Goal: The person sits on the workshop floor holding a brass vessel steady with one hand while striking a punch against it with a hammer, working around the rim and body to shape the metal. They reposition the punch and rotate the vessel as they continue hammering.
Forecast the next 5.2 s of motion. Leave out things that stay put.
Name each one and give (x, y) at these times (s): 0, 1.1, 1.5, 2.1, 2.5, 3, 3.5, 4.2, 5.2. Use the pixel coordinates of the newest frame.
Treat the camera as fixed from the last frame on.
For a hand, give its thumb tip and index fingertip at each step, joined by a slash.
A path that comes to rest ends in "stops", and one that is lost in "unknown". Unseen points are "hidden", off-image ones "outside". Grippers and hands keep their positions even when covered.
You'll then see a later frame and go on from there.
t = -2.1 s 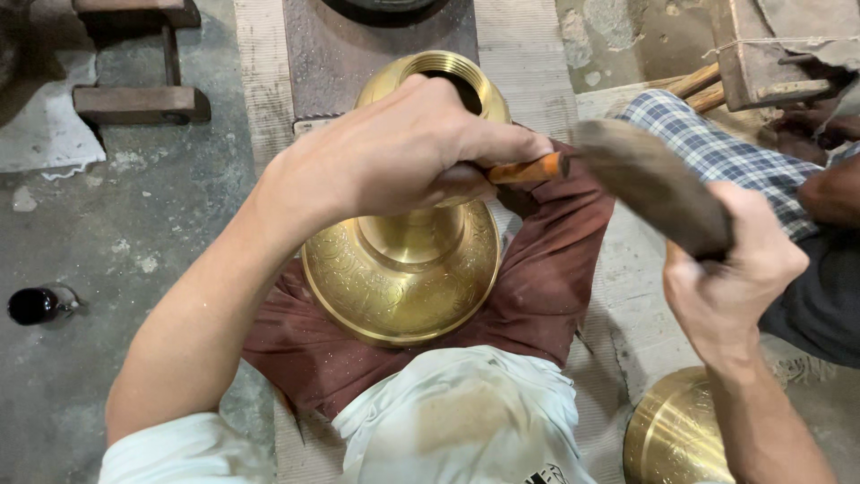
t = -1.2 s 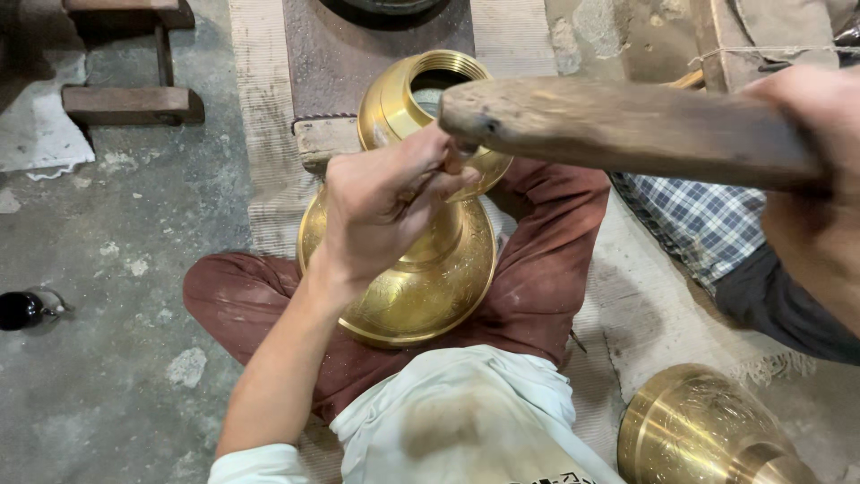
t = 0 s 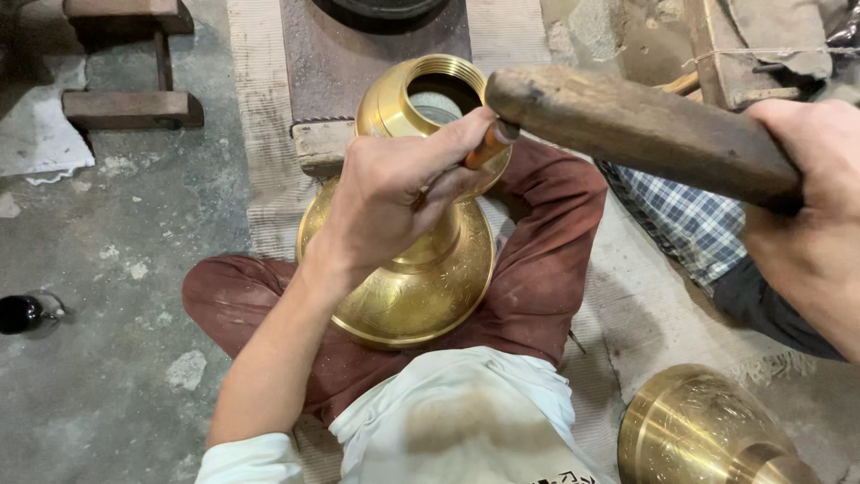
engraved brass vessel with threaded mouth: (427, 239) (427, 239) (427, 239) (427, 239) (427, 239) (427, 239) (413, 207) (421, 217) (433, 227)
orange-handled punch: (485, 148) (520, 219) (528, 155) (532, 186) (531, 193) (438, 56) (334, 0) (268, 99) (503, 130)
dark wooden mallet stick: (652, 134) (710, 317) (589, 217) (637, 228) (606, 235) (667, 225) (551, 111) (539, 80) (527, 226)
left hand: (481, 171)/(498, 103) (466, 214)/(535, 211) (500, 188)/(551, 129) (490, 198)/(554, 180) (487, 200)/(554, 186) (450, 90)/(456, 41) outside (287, 93)/(257, 77) (496, 162)/(521, 104)
right hand: (747, 202)/(744, 129) (607, 274)/(620, 271) (553, 267)/(578, 243) (605, 249)/(637, 236) (601, 265)/(632, 251) (577, 266)/(605, 247) (443, 208)/(490, 138) (496, 211)/(505, 134) (490, 276)/(504, 270)

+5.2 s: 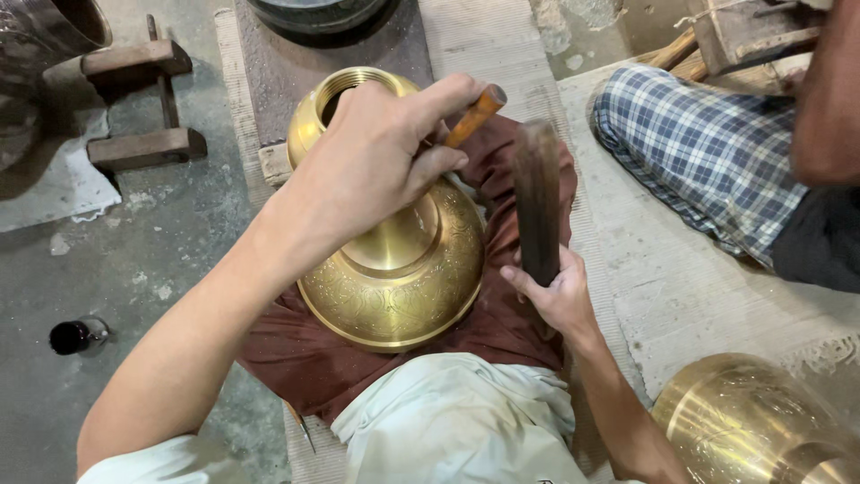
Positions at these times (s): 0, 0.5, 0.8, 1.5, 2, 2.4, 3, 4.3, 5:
orange-handled punch: (468, 124) (463, 139) (468, 149) (481, 172) (487, 182) (489, 188) (493, 192) (478, 138) (464, 143)
dark wooden mallet stick: (537, 215) (619, 161) (601, 165) (576, 216) (599, 240) (580, 246) (577, 249) (672, 149) (767, 123)
left hand: (467, 157)/(479, 94) (454, 168)/(480, 107) (456, 173)/(489, 124) (435, 172)/(509, 149) (450, 203)/(497, 172) (459, 196)/(492, 180) (452, 195)/(477, 187) (461, 175)/(497, 113) (449, 178)/(468, 110)
right hand: (502, 270)/(518, 262) (578, 210)/(594, 192) (618, 217)/(642, 193) (566, 266)/(588, 251) (540, 289)/(564, 276) (547, 290)/(569, 274) (556, 293)/(578, 288) (607, 227)/(628, 197) (655, 177)/(698, 139)

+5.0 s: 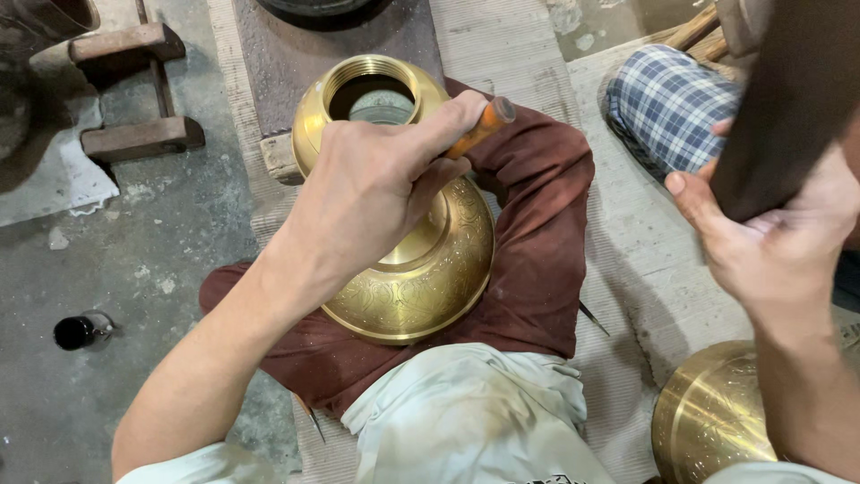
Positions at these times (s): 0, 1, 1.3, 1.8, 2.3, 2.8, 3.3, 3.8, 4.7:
orange-handled punch: (474, 132) (488, 136) (491, 148) (474, 138) (447, 141) (411, 162) (384, 184) (423, 149) (491, 158)
dark wooden mallet stick: (793, 108) (553, 204) (608, 179) (648, 138) (645, 116) (623, 119) (563, 104) (592, 106) (696, 157)
left hand: (458, 168)/(479, 97) (458, 171)/(507, 120) (439, 174)/(513, 122) (451, 170)/(488, 112) (438, 165)/(449, 110) (415, 170)/(405, 161) (416, 174)/(374, 171) (430, 164)/(419, 140) (450, 167)/(512, 141)
right hand: (671, 165)/(718, 125) (561, 247)/(581, 211) (606, 223)/(639, 199) (657, 193)/(683, 161) (674, 161)/(710, 108) (737, 184)/(701, 116) (669, 188)/(683, 98) (685, 158)/(687, 90) (608, 235)/(639, 219)

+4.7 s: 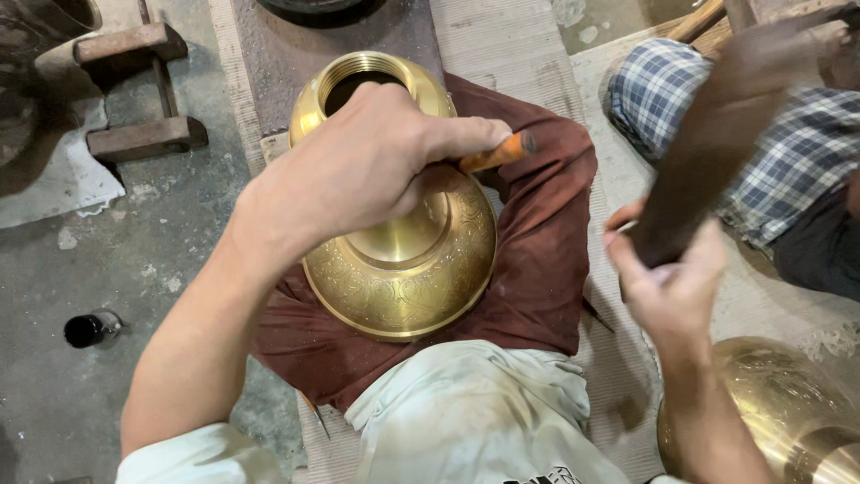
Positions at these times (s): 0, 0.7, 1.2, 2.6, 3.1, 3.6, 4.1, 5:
orange-handled punch: (492, 155) (490, 123) (506, 138) (480, 139) (508, 164) (517, 191) (516, 201) (495, 137)
dark wooden mallet stick: (701, 151) (591, 220) (663, 176) (760, 162) (726, 195) (642, 251) (601, 252) (538, 234)
left hand: (451, 164)/(513, 137) (471, 161)/(518, 83) (477, 173)/(533, 118) (463, 178)/(487, 106) (474, 176)/(527, 135) (478, 179)/(533, 179) (494, 204)/(527, 190) (476, 180)/(518, 108)
right hand: (612, 230)/(644, 214) (556, 277)/(574, 252) (600, 238)/(628, 220) (628, 210)/(673, 176) (625, 243)/(664, 221) (584, 273)/(616, 257) (572, 281)/(602, 265) (554, 279)/(574, 236)

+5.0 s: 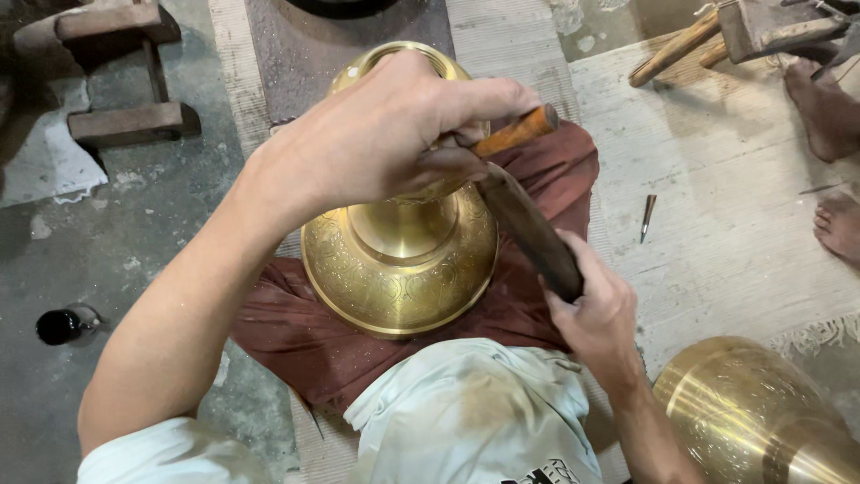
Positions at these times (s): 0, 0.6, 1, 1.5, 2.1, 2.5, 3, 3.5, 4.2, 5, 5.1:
orange-handled punch: (508, 136) (503, 143) (493, 133) (483, 140) (476, 150) (505, 146) (516, 168) (502, 152) (436, 148) (444, 136) (445, 134)
dark wooden mallet stick: (532, 235) (642, 154) (758, 118) (794, 127) (608, 169) (568, 194) (750, 189) (771, 124) (630, 98) (562, 123) (517, 76)
left hand: (486, 179)/(534, 108) (476, 172)/(531, 114) (469, 170)/(502, 102) (470, 174)/(486, 115) (463, 175)/(487, 118) (479, 179)/(538, 123) (500, 184)/(546, 150) (461, 175)/(522, 122) (448, 163)/(434, 125) (431, 162)/(381, 140) (433, 158)/(392, 127)
right hand: (547, 280)/(568, 238) (662, 205)/(689, 159) (670, 177)/(718, 127) (685, 184)/(704, 154) (672, 224)/(677, 161) (588, 244)/(596, 182) (633, 209)/(678, 189) (674, 197)/(727, 141) (781, 125)/(720, 52) (755, 123)/(665, 41) (769, 112)/(677, 40)

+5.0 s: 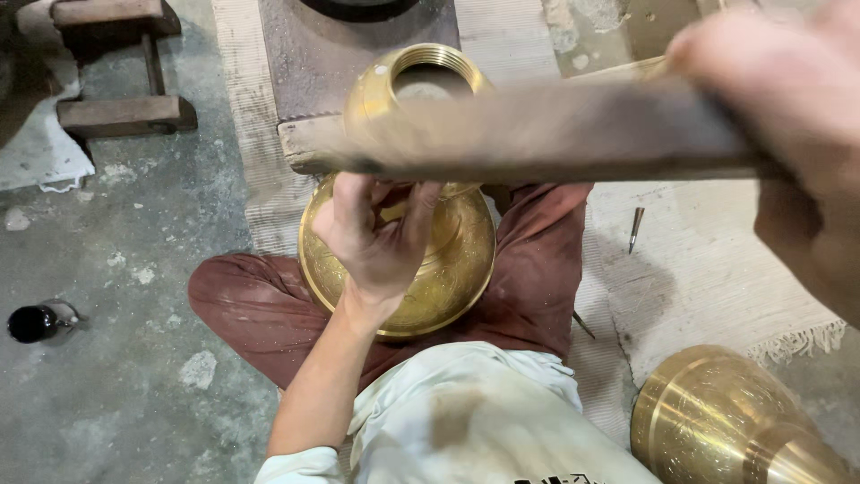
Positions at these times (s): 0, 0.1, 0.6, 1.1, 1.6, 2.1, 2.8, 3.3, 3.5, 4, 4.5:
engraved brass vessel with threaded mouth: (438, 226) (438, 226) (438, 226) (438, 226) (438, 226) (438, 226) (438, 226) (438, 226) (438, 226) (438, 226) (414, 191)
orange-handled punch: (451, 142) (452, 140) (456, 133) (498, 143) (522, 171) (524, 208) (532, 152) (532, 176) (526, 144) (328, 18) (309, 15)
dark wooden mallet stick: (564, 134) (522, 88) (713, 77) (812, 151) (743, 220) (706, 276) (664, 221) (705, 240) (578, 219) (521, 285) (510, 251)
left hand: (436, 167)/(390, 143) (438, 163)/(401, 130) (464, 160)/(456, 95) (485, 170)/(520, 118) (501, 187)/(540, 160) (482, 204)/(549, 201) (500, 175)/(568, 127) (493, 186)/(564, 160) (492, 160)/(551, 134) (358, 23)/outside outside
right hand: (745, 143)/(666, 62) (758, 132)/(676, 62) (757, 134)/(706, 69) (718, 207)/(751, 159) (651, 241)/(690, 215) (604, 271)/(630, 258) (583, 247)/(624, 221) (602, 251)/(637, 231) (597, 269)/(609, 234) (511, 310)/(537, 269) (360, 235)/(408, 126)

